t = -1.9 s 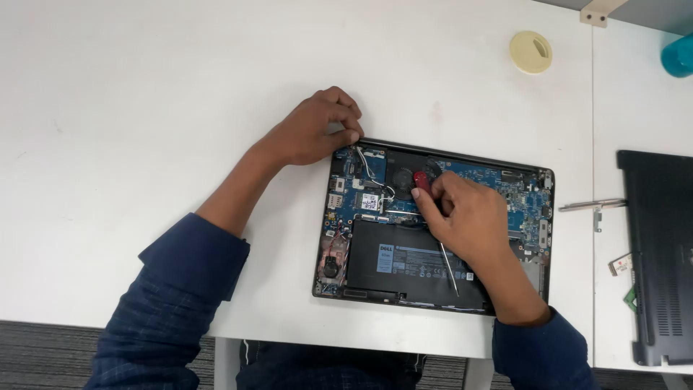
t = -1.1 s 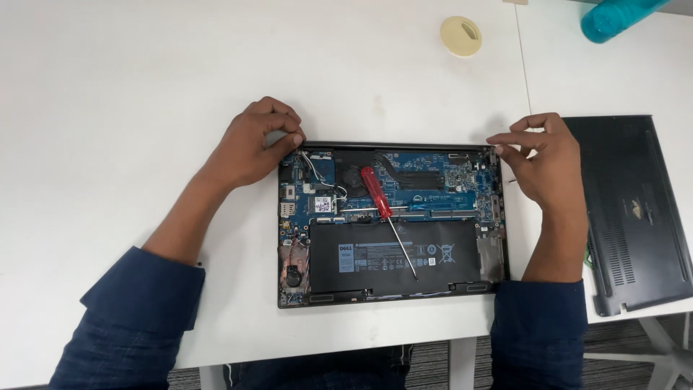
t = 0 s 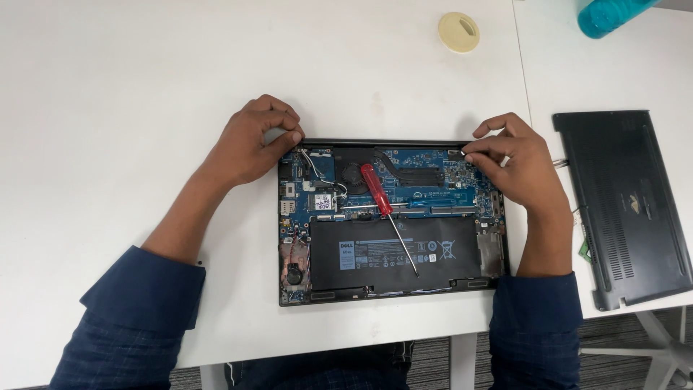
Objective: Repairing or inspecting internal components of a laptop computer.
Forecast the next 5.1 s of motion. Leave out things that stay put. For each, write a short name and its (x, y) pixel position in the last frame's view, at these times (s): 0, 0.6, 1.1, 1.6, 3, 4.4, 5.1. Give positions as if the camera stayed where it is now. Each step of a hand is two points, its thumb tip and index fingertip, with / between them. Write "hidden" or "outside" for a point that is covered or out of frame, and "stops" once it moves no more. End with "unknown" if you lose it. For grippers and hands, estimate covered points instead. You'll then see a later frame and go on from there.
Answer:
red-handled screwdriver: (387, 211) (387, 211) (387, 211) (387, 211) (387, 211) (410, 207) (411, 187)
left hand: (298, 136)/(297, 136) (299, 135)/(296, 138) (298, 135)/(296, 137) (297, 136)/(296, 137) (299, 139)/(298, 141) (353, 232)/(345, 224) (348, 233)/(342, 228)
right hand: (468, 161)/(465, 149) (466, 152)/(465, 145) (461, 160)/(461, 151) (464, 156)/(461, 148) (416, 174)/(427, 170) (404, 222)/(400, 206) (409, 198)/(415, 186)

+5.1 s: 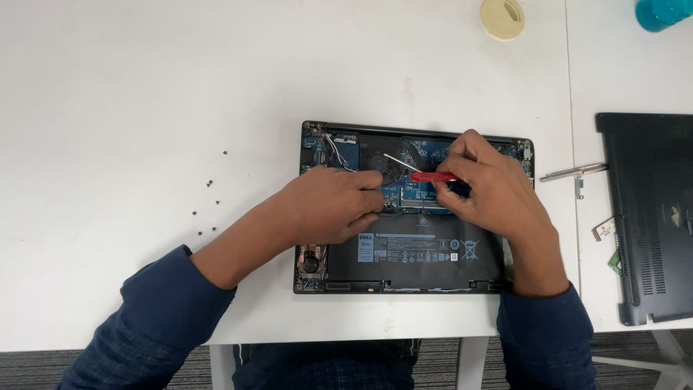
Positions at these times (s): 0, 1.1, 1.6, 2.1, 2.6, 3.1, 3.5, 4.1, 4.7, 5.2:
red-handled screwdriver: (439, 177) (465, 241) (509, 252) (522, 322) (391, 248) (380, 244) (369, 227) stops
left hand: (372, 219)/(365, 214) (358, 279)/(352, 217) (343, 280)/(318, 222) (321, 260)/(307, 235) (315, 257)/(297, 228) (309, 253)/(295, 227) (294, 244)/(290, 210) (298, 229)/(304, 203) (285, 225)/(301, 211) (294, 205)/(298, 200)
right hand: (436, 189)/(443, 176) (434, 277)/(453, 210) (481, 245)/(497, 221) (530, 310)/(522, 279) (375, 268)/(367, 258) (361, 269)/(357, 255) (349, 254)/(346, 239) (349, 249)/(344, 238) stops

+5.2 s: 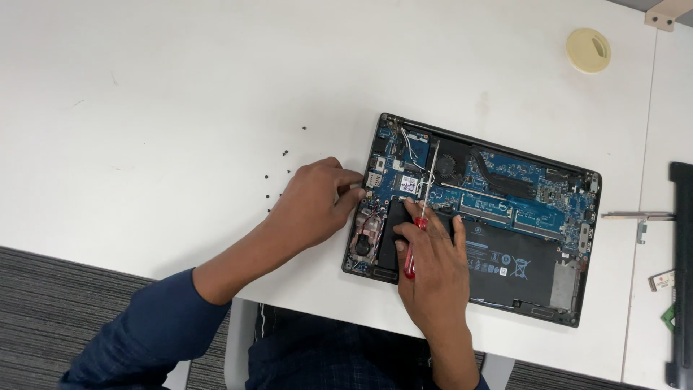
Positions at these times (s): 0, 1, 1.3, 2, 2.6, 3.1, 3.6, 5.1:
left hand: (359, 191)/(362, 188) (362, 175)/(368, 182) (371, 146)/(379, 154) (365, 135)/(373, 146) (365, 135)/(372, 147) (362, 138)/(372, 149) (365, 138)/(372, 150) (366, 133)/(372, 152)

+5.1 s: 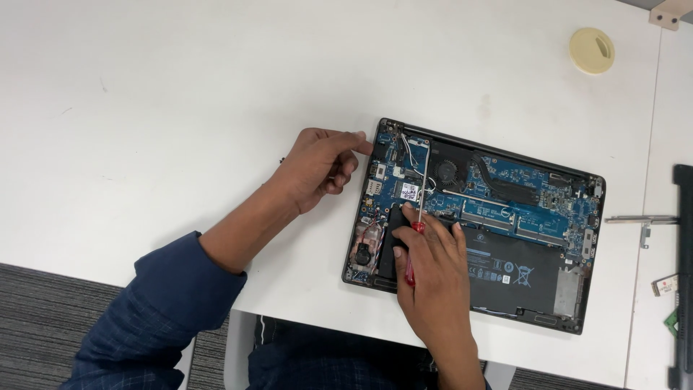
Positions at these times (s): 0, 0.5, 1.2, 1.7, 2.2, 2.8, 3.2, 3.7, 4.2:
left hand: (361, 136)/(368, 155) (377, 178)/(396, 158) (382, 185)/(394, 164) (384, 179)/(388, 174) (392, 156)/(383, 157) (389, 153)/(384, 153) (388, 158)/(386, 152) (391, 154)/(394, 153) (376, 152)/(394, 159)

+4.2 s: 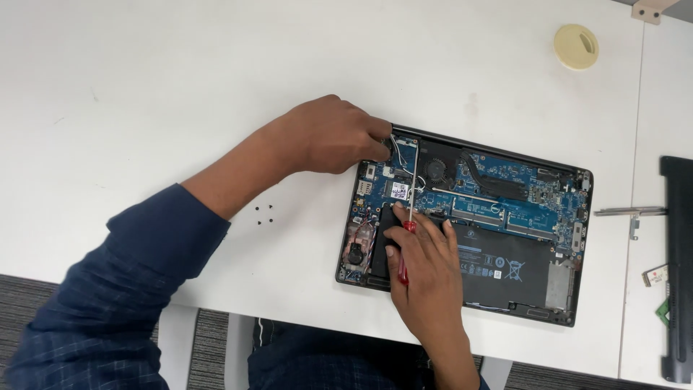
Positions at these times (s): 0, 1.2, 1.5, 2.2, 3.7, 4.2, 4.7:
left hand: (364, 150)/(382, 157) (375, 153)/(390, 162) (380, 149)/(390, 160) (384, 140)/(386, 148) (383, 169)/(368, 155) (377, 139)/(369, 143) (376, 139)/(367, 146)

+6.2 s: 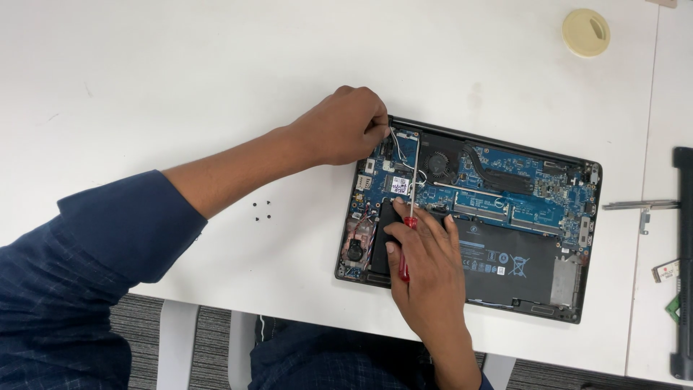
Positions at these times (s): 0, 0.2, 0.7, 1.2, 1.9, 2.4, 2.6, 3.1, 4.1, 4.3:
red-handled screwdriver: (410, 223) (411, 223) (409, 223) (409, 222) (414, 233) stops
left hand: (381, 131)/(370, 140) (379, 131)/(371, 140) (380, 131)/(372, 140) (383, 132)/(376, 138) (376, 179)/(378, 173) (375, 160)/(378, 144) (382, 176)/(387, 156) (388, 170)/(389, 159) (388, 168)/(385, 158) (383, 172)/(386, 165)
right hand: (391, 244)/(390, 232) (390, 244)/(390, 231) (390, 244)/(390, 231) (391, 244)/(391, 230) (395, 257)/(395, 241) stops

